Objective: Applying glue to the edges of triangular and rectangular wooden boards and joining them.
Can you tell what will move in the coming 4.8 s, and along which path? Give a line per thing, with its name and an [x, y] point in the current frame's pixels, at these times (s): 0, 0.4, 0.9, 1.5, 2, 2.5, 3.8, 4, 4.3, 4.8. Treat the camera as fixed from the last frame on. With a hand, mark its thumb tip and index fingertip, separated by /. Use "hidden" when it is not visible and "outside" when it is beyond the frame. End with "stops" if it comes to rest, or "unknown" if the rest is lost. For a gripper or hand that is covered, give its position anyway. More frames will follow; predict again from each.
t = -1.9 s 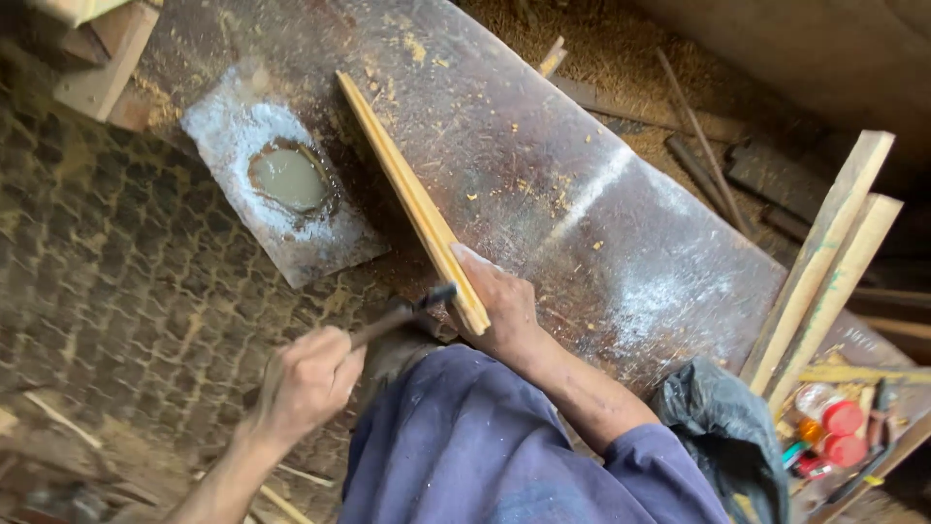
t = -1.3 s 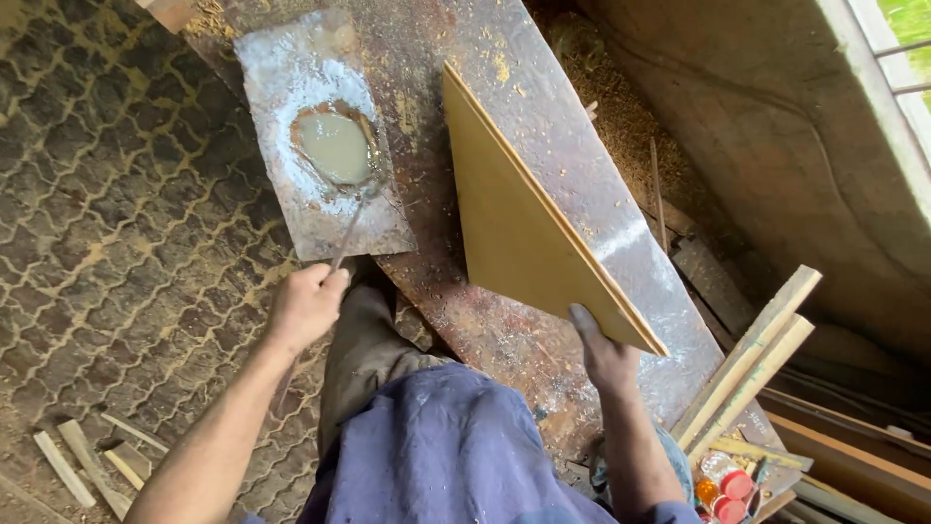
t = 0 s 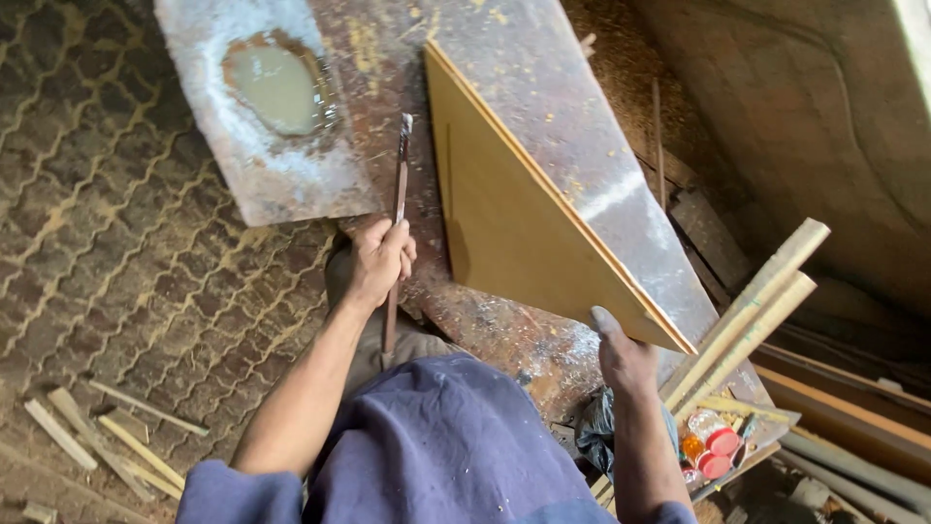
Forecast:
long thin glue stick: [397, 240] [444, 246] [417, 254] [529, 371] [306, 260] [301, 260] [482, 334] [478, 337] [455, 305] [350, 177]
triangular wooden board: [521, 218] [510, 226] [520, 232] [537, 229] [544, 236] [530, 228] [524, 228] [532, 226] [535, 231] [526, 236]
left hand: [404, 223]/[407, 243] [454, 246]/[434, 264] [449, 230]/[431, 254] [549, 384]/[517, 393] [311, 236]/[317, 252] [305, 234]/[316, 247] [496, 338]/[471, 349] [486, 351]/[465, 366] [457, 311]/[441, 318] [371, 179]/[365, 189]
right hand: [599, 312]/[605, 290] [581, 314]/[585, 300] [576, 322]/[578, 302] [568, 311]/[568, 300] [587, 312]/[592, 294] [588, 304]/[595, 286] [567, 316]/[568, 307] stops

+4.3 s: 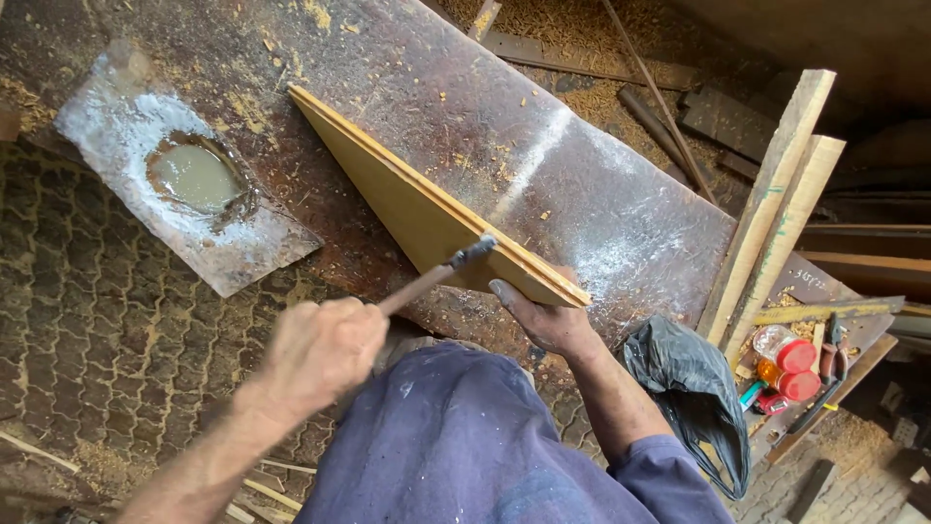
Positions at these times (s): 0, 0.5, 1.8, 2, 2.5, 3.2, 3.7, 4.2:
long thin glue stick: [375, 314] [242, 225] [279, 270] [282, 271] [335, 259] [282, 190] [287, 199] [365, 352]
triangular wooden board: [433, 215] [438, 221] [460, 232] [459, 230] [459, 229] [493, 225] [484, 227] [471, 208]
left hand: [375, 321]/[366, 332] [268, 222]/[272, 232] [322, 237]/[328, 253] [314, 258]/[320, 272] [366, 261]/[363, 286] [323, 169]/[312, 189] [327, 178]/[318, 196] [391, 357]/[370, 372]
right hand: [495, 288]/[500, 273] [508, 285]/[511, 273] [541, 295]/[545, 272] [541, 295]/[546, 272] [529, 308]/[534, 289] [567, 309]/[559, 273] [547, 307]/[535, 275] [545, 299]/[522, 266]

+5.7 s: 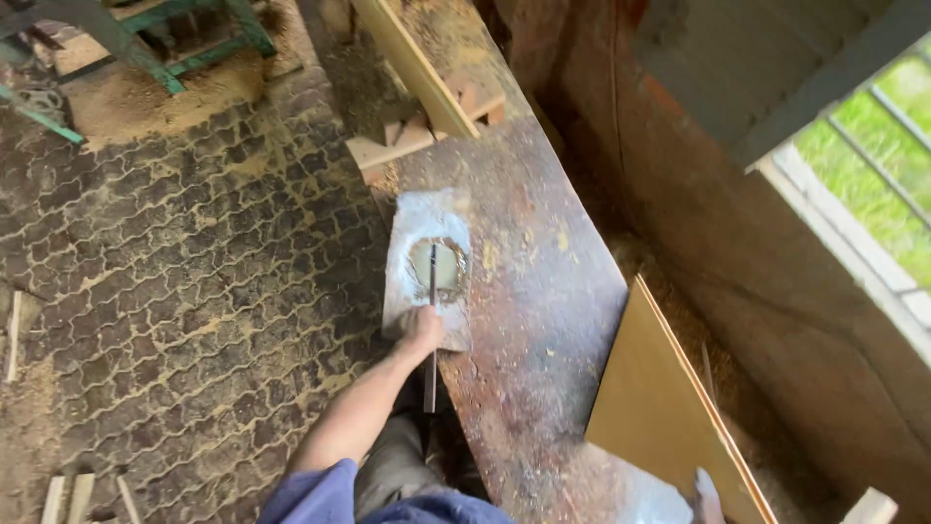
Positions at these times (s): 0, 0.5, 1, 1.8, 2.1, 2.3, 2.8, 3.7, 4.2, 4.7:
long thin glue stick: [432, 323] [475, 276] stops
triangular wooden board: hidden hidden [389, 284] [242, 232] [179, 204] [146, 196] outside hidden hidden hidden
left hand: [436, 318]/[433, 321] [437, 319]/[428, 330] [307, 317]/[313, 330] [227, 274]/[250, 267] [168, 241]/[192, 237] [142, 238]/[166, 235] [7, 132]/[32, 133] unknown

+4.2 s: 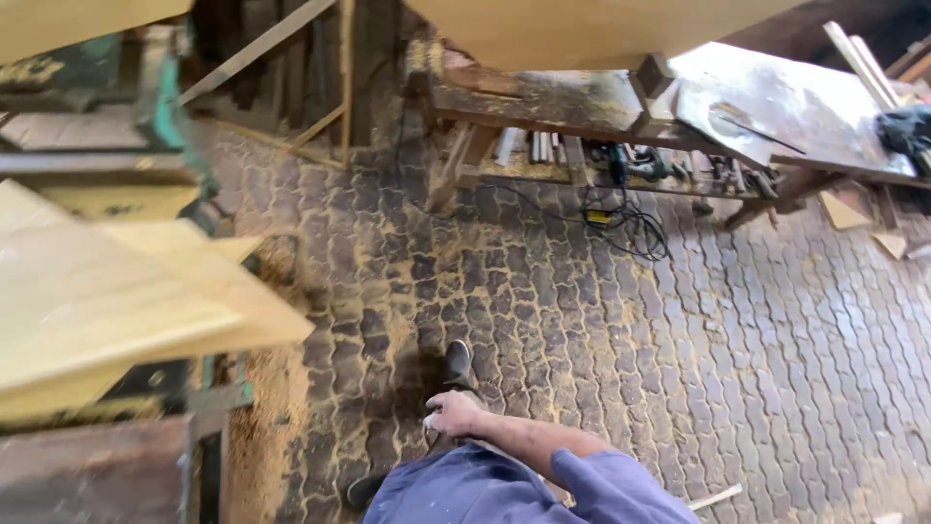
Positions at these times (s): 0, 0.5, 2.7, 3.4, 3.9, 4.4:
long trapezoid wooden board: [582, 29] [582, 29] outside outside outside outside
notched wooden holder block: [655, 92] [655, 92] [655, 92] [655, 92] [655, 92] [542, 49]
right hand: [427, 423]/[429, 405] [468, 262]/[469, 254] unknown

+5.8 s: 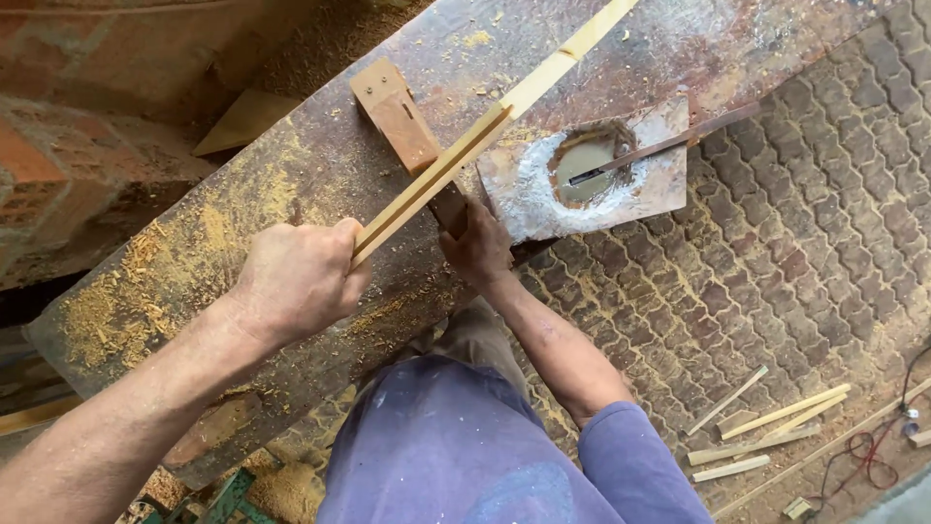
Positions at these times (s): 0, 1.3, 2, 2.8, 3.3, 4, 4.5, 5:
long thin glue stick: [662, 146] [613, 208] [473, 340] [362, 389] [294, 420] [296, 420] [190, 400] [191, 408]
long trapezoid wooden board: [487, 128] outside stops
stained rectangular glue tray: [585, 169] [585, 169] [585, 169] [458, 241] [407, 221] [292, 187] [307, 115] [371, 20]
notched wooden holder block: [422, 153] [244, 322] stops
left hand: [361, 254]/[336, 261] [516, 374]/[497, 363] [465, 345]/[478, 346] [365, 396]/[361, 407] [281, 436]/[277, 456] [247, 450]/[269, 485] [153, 421]/[182, 437] [171, 417]/[197, 434]
right hand: [449, 232]/[463, 199] [654, 195]/[649, 171] [536, 335]/[550, 304] [539, 271]/[527, 251] [515, 284]/[499, 235] [379, 274]/[373, 245] [357, 219]/[342, 189] [421, 125]/[430, 79]

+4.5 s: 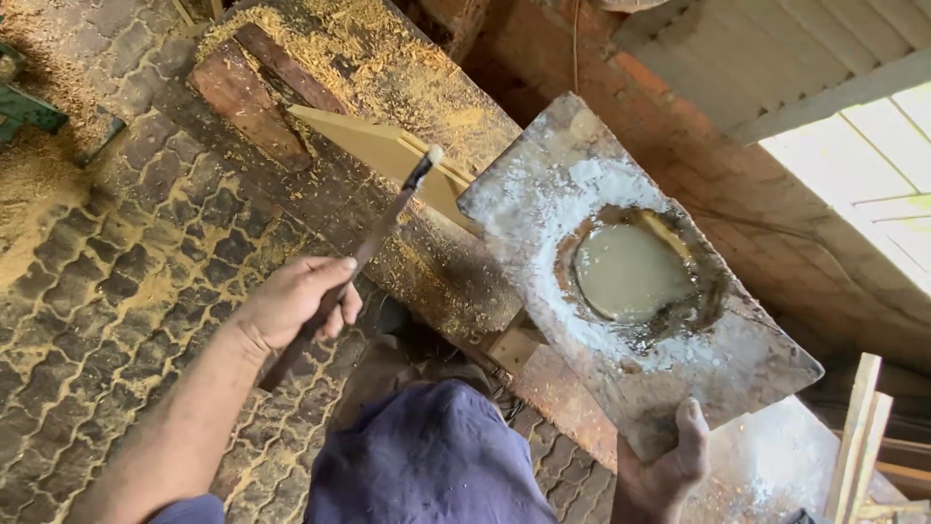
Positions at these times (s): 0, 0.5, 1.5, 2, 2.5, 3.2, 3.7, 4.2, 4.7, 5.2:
long thin glue stick: [354, 269] [310, 251] [371, 316] [484, 378] [444, 363] [356, 295] [321, 275] [335, 292] [328, 255] [326, 280]
stained rectangular glue tray: [634, 277] [694, 292] [603, 263] [572, 252] [603, 257] [647, 265] [695, 267] [701, 266] [694, 266] [713, 267]
left hand: [351, 266]/[352, 304] [318, 254]/[302, 283] [378, 333]/[350, 359] [484, 384]/[448, 412] [437, 361]/[439, 402] [358, 292]/[365, 318] [335, 282]/[323, 315] [339, 292]/[323, 315] [328, 259]/[311, 296] [333, 284]/[314, 313]
right hand: [684, 411]/[680, 380] [752, 421]/[740, 387] [698, 407]/[688, 378] [693, 408]/[691, 361] [693, 388]/[687, 358] [719, 385]/[707, 357] [763, 384]/[763, 345] [770, 382]/[759, 335] [758, 378]/[738, 344] [777, 372]/[774, 331]

